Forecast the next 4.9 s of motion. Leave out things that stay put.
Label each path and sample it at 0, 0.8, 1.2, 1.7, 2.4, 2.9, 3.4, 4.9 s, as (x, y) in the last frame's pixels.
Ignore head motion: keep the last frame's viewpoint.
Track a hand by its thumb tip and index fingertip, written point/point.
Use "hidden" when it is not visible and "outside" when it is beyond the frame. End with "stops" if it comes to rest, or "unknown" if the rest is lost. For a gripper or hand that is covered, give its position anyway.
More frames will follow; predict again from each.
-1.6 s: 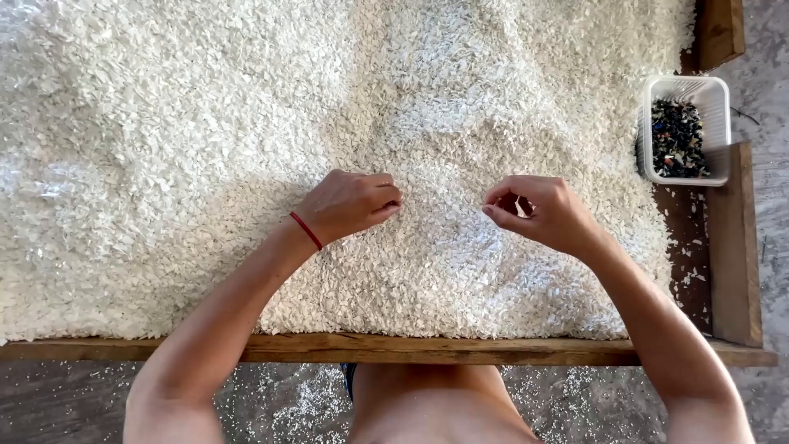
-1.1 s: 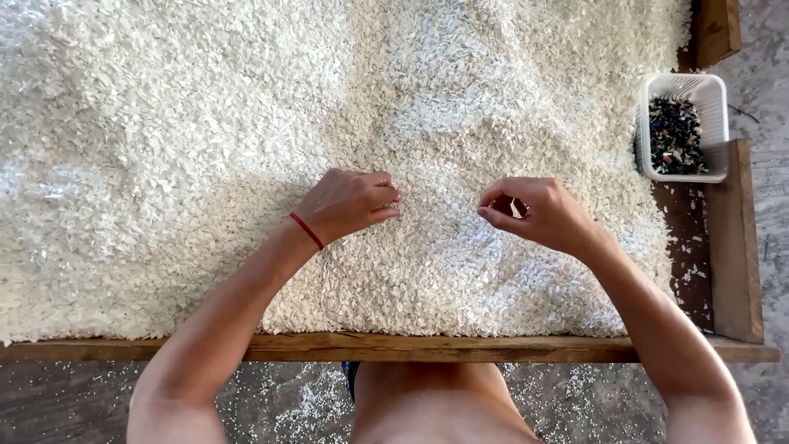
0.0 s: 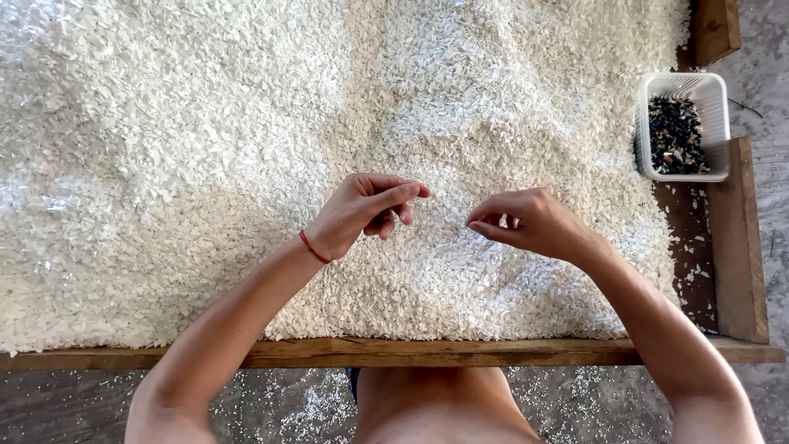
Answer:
handful of white flakes: hidden hidden hidden hidden (571, 171) (576, 204) (469, 208) hidden
left hand: (413, 188)/(425, 192) (465, 239)/(459, 242) (685, 166)/(665, 165) (634, 217)/(632, 164) (565, 131)/(589, 153) (528, 139)/(606, 149) (463, 170)/(479, 174) (459, 201)/(460, 188)
right hand: (477, 230)/(471, 223) (600, 383)/(585, 358) (670, 334)/(670, 331) (704, 335)/(700, 343) (691, 326)/(684, 334) (667, 327)/(658, 319) (537, 204)/(549, 175) (532, 231)/(524, 220)

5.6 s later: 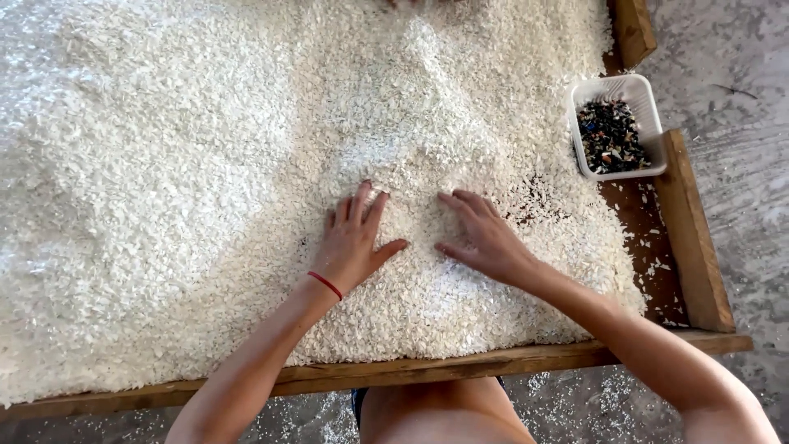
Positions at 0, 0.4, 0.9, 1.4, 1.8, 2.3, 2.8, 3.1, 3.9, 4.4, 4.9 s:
left hand: (407, 245)/(383, 198) (386, 218)/(391, 192) (284, 153)/(364, 149) (376, 231)/(351, 209) (359, 196)/(358, 198) (415, 280)/(413, 216) (357, 187)/(370, 190) (316, 163)/(323, 152) (392, 239)/(393, 234) (398, 253)/(397, 242) (394, 250)/(393, 246)
right hand: (432, 248)/(438, 195) (426, 208)/(423, 192) (460, 176)/(453, 173) (381, 269)/(373, 241) (439, 228)/(425, 210) (481, 171)/(469, 155) (469, 181)/(466, 185) (448, 198)/(446, 194) (415, 262)/(410, 245) (414, 264)/(406, 252) (414, 265)/(408, 251)

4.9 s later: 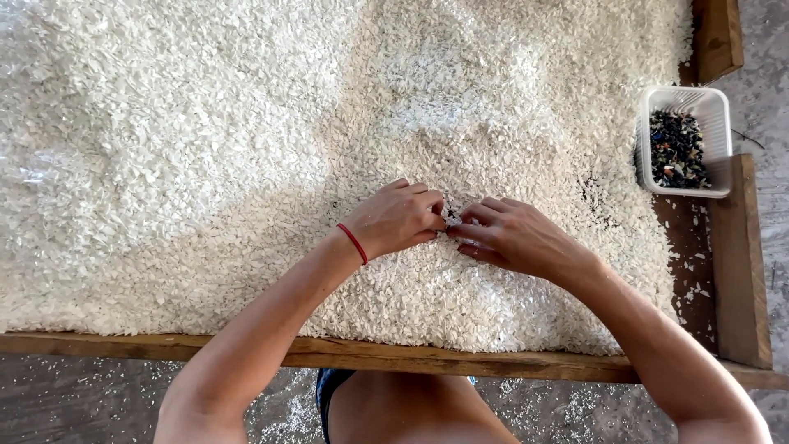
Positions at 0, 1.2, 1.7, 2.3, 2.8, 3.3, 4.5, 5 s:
left hand: (433, 233)/(431, 229) (427, 235)/(427, 230) (425, 232)/(422, 230) (423, 234)/(422, 233) (420, 235)/(424, 235) (417, 235)/(417, 235) (419, 240)/(422, 243) (420, 241)/(421, 245)
right hand: (460, 252)/(454, 237) (461, 247)/(452, 232) (457, 241)/(454, 230) (466, 241)/(452, 230) (462, 236)/(455, 225) (448, 230)/(441, 223) (461, 220)/(462, 214) (592, 158)/(598, 161)

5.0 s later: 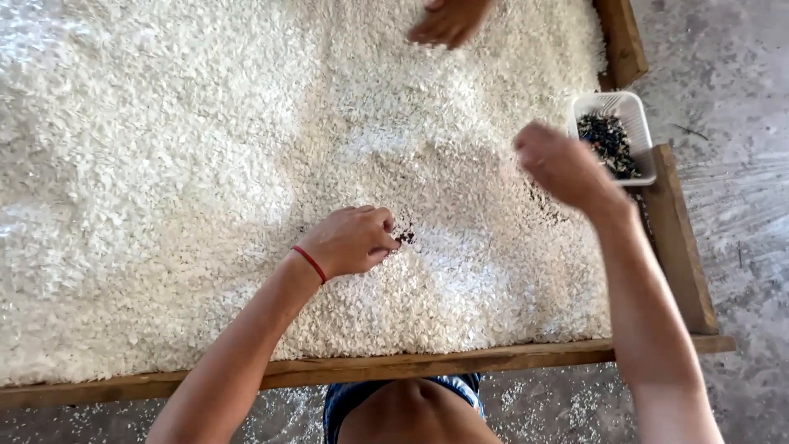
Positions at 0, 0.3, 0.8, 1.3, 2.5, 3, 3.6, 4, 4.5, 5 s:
left hand: (383, 253)/(386, 257) (388, 250)/(393, 251) (388, 253)/(394, 248) (389, 249)/(389, 249) (376, 198)/(372, 196) (386, 194)/(386, 192) (387, 194)/(393, 185) (380, 195)/(391, 185) (368, 166)/(383, 170) (357, 147)/(376, 155)
right hand: (530, 159)/(536, 162) (609, 119)/(622, 141) (616, 138)/(613, 128) (513, 142)/(518, 137) (456, 208)/(451, 208) (425, 194)/(408, 179) (391, 199)/(395, 171) (420, 196)/(409, 181) (440, 177)/(428, 185) (439, 190)/(447, 189)

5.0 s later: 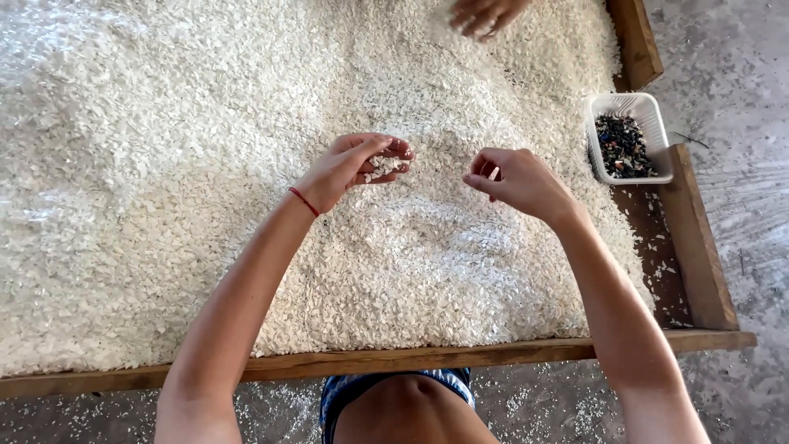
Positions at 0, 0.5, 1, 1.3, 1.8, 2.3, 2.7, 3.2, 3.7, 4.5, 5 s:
left hand: (392, 137)/(407, 147) (387, 165)/(386, 160) (383, 162)/(381, 162) (383, 163)/(379, 167) (392, 176)/(396, 171) (396, 171)/(389, 171) (381, 154)/(382, 153) (389, 176)/(390, 174) (389, 175)/(383, 175) (430, 160)/(430, 165) (434, 170)/(438, 175)
right hand: (466, 184)/(473, 184) (445, 179)/(444, 175) (439, 175)/(441, 170) (449, 172)/(452, 169) (448, 183)/(454, 176) (449, 183)/(456, 179) (445, 187)/(451, 183) (445, 187)/(452, 182) (447, 186)/(454, 183) (434, 178)/(436, 168) (440, 175)/(444, 173)

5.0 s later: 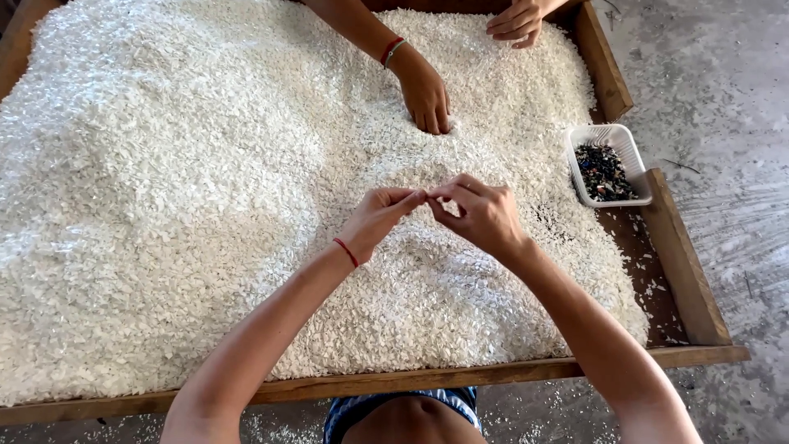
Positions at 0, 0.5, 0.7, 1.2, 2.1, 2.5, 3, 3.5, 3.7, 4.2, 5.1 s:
handful of white flakes: hidden hidden hidden hidden hidden (392, 203) (370, 181) (362, 175) (359, 174) (354, 172) (348, 169)
handful of white flakes: hidden hidden hidden hidden hidden (424, 202) (491, 191) (519, 188) hidden hidden hidden
left hand: (422, 196)/(427, 201) (358, 197)/(355, 201) (362, 192)/(356, 203) (369, 195)/(362, 206) (401, 193)/(391, 182) (390, 165)/(384, 180) (320, 129)/(390, 149) (306, 126)/(385, 136) (295, 128)/(375, 129) (286, 129)/(370, 128) (283, 128)/(363, 128)
right hand: (428, 200)/(432, 199) (643, 108)/(634, 110) (680, 117)/(676, 125) (628, 134)/(629, 139) (412, 197)/(433, 187) (435, 181)/(418, 198) (502, 161)/(473, 173) (512, 161)/(491, 179) (486, 182)/(473, 194) (420, 217)/(417, 215) (417, 222)/(417, 219)

